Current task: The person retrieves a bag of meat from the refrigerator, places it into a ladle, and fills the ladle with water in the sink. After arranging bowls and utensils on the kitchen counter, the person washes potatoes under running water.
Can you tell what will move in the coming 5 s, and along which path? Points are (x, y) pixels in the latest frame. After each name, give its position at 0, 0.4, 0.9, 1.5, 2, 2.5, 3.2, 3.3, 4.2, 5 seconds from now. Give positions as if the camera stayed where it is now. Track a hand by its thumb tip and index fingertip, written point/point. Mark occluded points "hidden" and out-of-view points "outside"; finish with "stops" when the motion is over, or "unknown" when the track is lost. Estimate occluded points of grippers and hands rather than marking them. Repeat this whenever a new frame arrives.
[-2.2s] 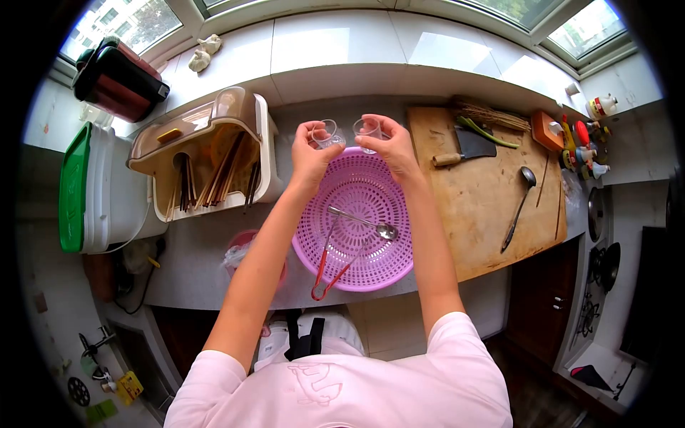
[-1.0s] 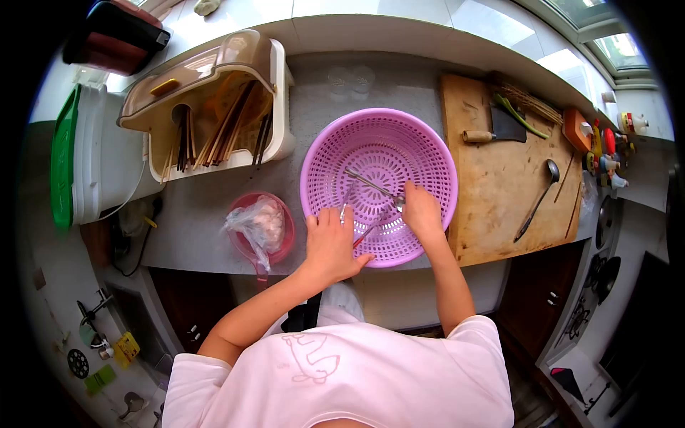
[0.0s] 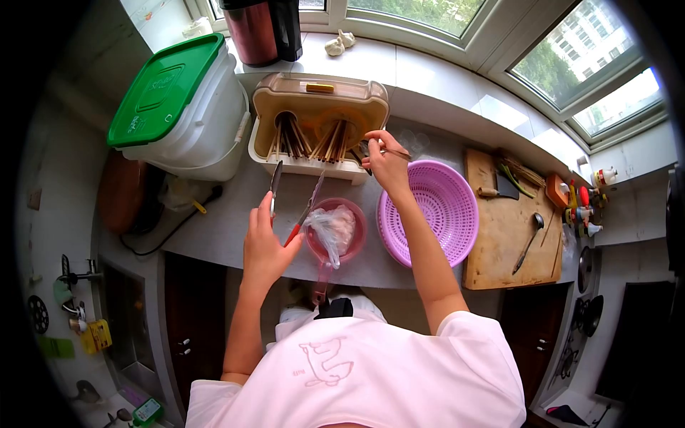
red-handled metal tongs: (293, 203) (286, 208) (320, 160) (334, 143) (338, 147) (338, 147) (338, 147) (338, 147) hidden hidden
small steel ladle spoon: (387, 151) (352, 132) hidden hidden hidden hidden hidden hidden hidden hidden
purple plastic colander: (428, 214) (428, 214) (428, 214) (428, 214) (444, 215) (519, 237) (426, 227) (422, 223) (385, 228) (385, 228)
stainless steel basin: hidden hidden hidden hidden (391, 194) (432, 227) (219, 283) (200, 297) (150, 369) (120, 355)
left hand: (300, 236)/(270, 193) (293, 236)/(264, 195) (328, 176)/(307, 139) (352, 150)/(334, 136) (391, 233)/(383, 231) (407, 250)/(404, 247) (199, 334)/(201, 329) (192, 345)/(194, 342) (170, 398)/(173, 396) (138, 382)/(140, 380)
right hand: (374, 143)/(368, 136) (349, 136)/(351, 133) (376, 171)/(380, 160) (463, 248)/(483, 241) (478, 244)/(482, 243) (522, 285)/(524, 282) (432, 263)/(434, 264) (424, 263)/(424, 264) (162, 358)/(164, 350) (130, 346)/(130, 341)

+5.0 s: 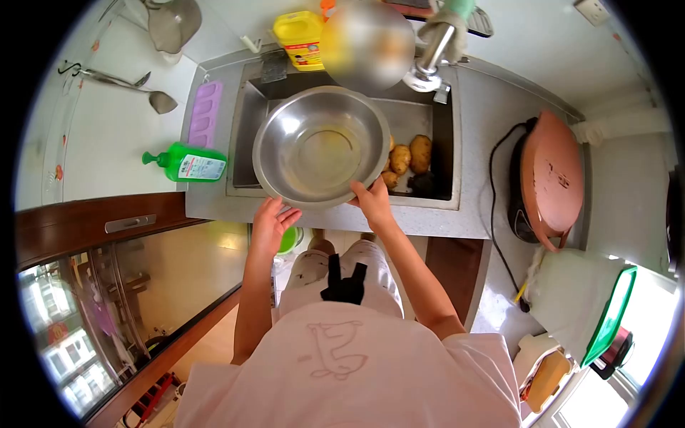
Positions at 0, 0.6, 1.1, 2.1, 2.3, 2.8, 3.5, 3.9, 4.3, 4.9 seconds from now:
stainless steel basin: (322, 148) (279, 141) (258, 143) (289, 148) (293, 146) (281, 146) (249, 154) (239, 165) (233, 169) (210, 180)
green pump soap bottle: (190, 164) (185, 163) (166, 196) (161, 194) (161, 194) (161, 194) (161, 194) (160, 195) (134, 213) (166, 131)
purple silicone mold tray: (204, 113) (204, 113) (204, 113) (199, 117) (200, 117) (208, 109) (225, 92) stops
left hand: (279, 197)/(284, 196) (200, 167)/(177, 161) (180, 195)/(158, 197) (211, 132)/(203, 130) (211, 121)/(202, 119) (216, 102)/(213, 99) (183, 172)/(174, 169) (160, 194)/(138, 199) (134, 209)/(114, 218) (161, 141)/(142, 128)
right hand: (353, 182)/(356, 172) (310, 171)/(316, 161) (288, 172)/(295, 163) (312, 193)/(325, 183) (314, 191)/(326, 183) (304, 191)/(317, 184) (279, 181)/(291, 171) (274, 182)/(281, 170) (265, 190)/(274, 175) (253, 183)/(267, 170)

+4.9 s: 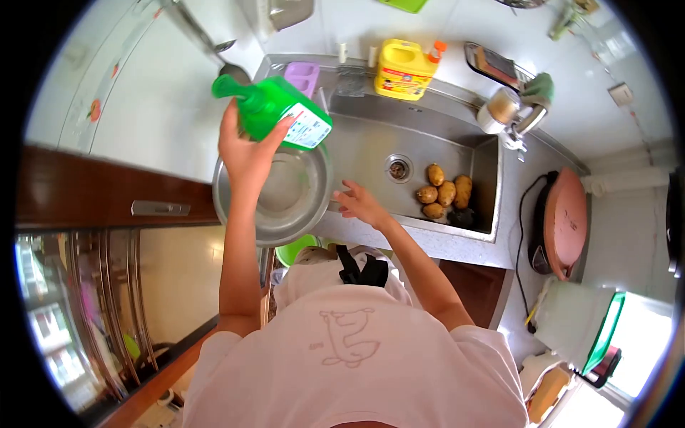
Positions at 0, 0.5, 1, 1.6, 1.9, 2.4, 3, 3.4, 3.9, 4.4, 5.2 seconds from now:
green pump soap bottle: (278, 111) (329, 60) (276, 59) (424, 87) (480, 155) (560, 157) (557, 134) (550, 137) stops
small yellow potato: (427, 195) (427, 195) (427, 195) (427, 195) (427, 195) (427, 195) (427, 195) (427, 195) (432, 191) (463, 160) (460, 162)
left hand: (288, 119)/(254, 95) (339, 63)/(321, 40) (287, 65)/(260, 49) (425, 106)/(410, 73) (470, 175)/(470, 138) (492, 195)/(493, 182) (458, 198)/(457, 193) (434, 203)/(432, 198) (438, 199)/(428, 185) (466, 146)/(465, 149) (457, 148)/(463, 160)
right hand: (337, 193)/(344, 183) (399, 198)/(398, 192) (395, 193)/(394, 189) (403, 130)/(443, 108) (443, 173)/(488, 166) (530, 154)/(552, 158) (527, 128)/(551, 135) (469, 192)/(470, 184) (487, 172)/(487, 167) (518, 116)/(509, 118) (474, 155)/(467, 151)

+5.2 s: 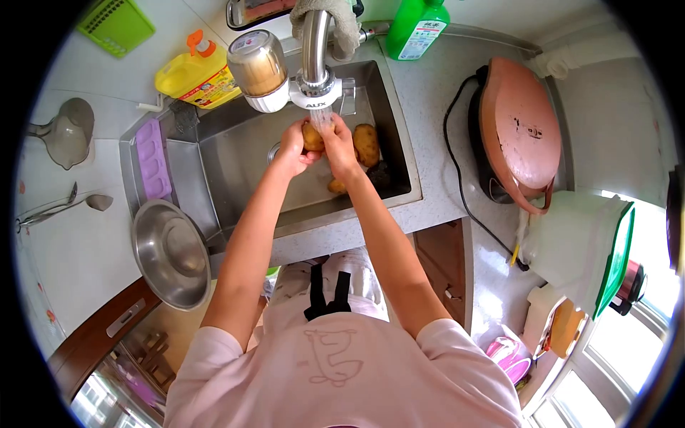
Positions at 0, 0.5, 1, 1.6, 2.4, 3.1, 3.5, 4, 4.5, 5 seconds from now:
small yellow potato: (314, 136) (318, 135) (315, 130) (321, 135) (329, 143) (324, 132) (321, 135) (316, 136) (321, 175) (323, 174)
oval yellow potato: (348, 159) (348, 159) (348, 159) (348, 159) (348, 159) (348, 159) (348, 159) (348, 159) (343, 156) (332, 139)
left hand: (305, 118)/(320, 129) (309, 111)/(318, 131) (311, 108)/(314, 109) (327, 121)/(335, 125) (315, 126)/(330, 123) (297, 115)/(315, 117) (315, 120)/(321, 116) (299, 118)/(314, 123) (318, 163)/(317, 162) (311, 131)/(334, 137)
right hand: (323, 119)/(314, 119) (340, 121)/(326, 119) (330, 128)/(319, 121) (340, 131)/(333, 133) (351, 129)/(338, 129) (320, 121)/(327, 131) (339, 116)/(322, 135) (318, 132)/(327, 141) (340, 160)/(347, 144) (321, 150)/(337, 123)

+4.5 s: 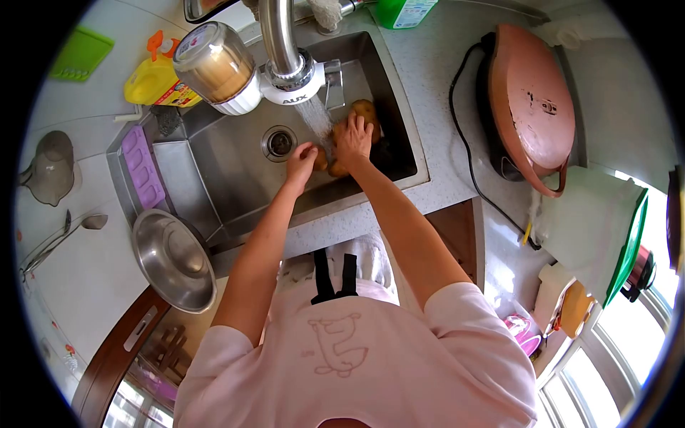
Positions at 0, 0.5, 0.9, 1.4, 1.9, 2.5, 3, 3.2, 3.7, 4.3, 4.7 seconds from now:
oval yellow potato: (340, 137) (325, 125) (318, 128) (303, 130) (309, 129) (301, 127) (304, 131) (309, 130) (308, 129) (307, 126) (309, 122)
left hand: (314, 147)/(313, 146) (301, 118)/(327, 122) (316, 122)/(309, 120) (317, 144)/(307, 113) (324, 140)/(303, 107) (317, 138)/(296, 104) (316, 143)/(300, 105) (317, 145)/(302, 107) (323, 140)/(304, 106) (314, 136)/(302, 102) (324, 140)/(311, 107)
right hand: (337, 142)/(344, 124) (313, 140)/(328, 107) (340, 99)/(327, 98) (320, 102)/(320, 101) (335, 96)/(321, 98) (331, 106)/(314, 100) (326, 103)/(313, 104) (332, 104)/(317, 106) (331, 111)/(317, 98) (324, 110)/(314, 100) (333, 104)/(323, 97)

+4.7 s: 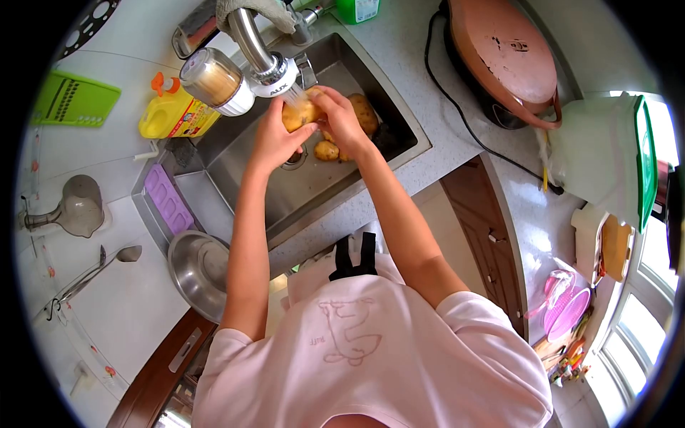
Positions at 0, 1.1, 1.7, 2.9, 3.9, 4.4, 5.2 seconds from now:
oval yellow potato: (301, 112) (306, 109) (308, 111) (310, 115) (312, 116) (307, 122) (309, 131)
left hand: (318, 125)/(301, 102) (307, 106)/(298, 87) (307, 113)/(303, 88) (302, 89)/(304, 89) (295, 89)/(302, 89) (294, 93)/(302, 99) (302, 104)/(308, 107)
right hand: (318, 94)/(309, 93) (327, 99)/(326, 104) (326, 100)/(331, 106) (326, 99)/(314, 117) (320, 101)/(315, 115) (329, 104)/(309, 121) (319, 115)/(300, 136)

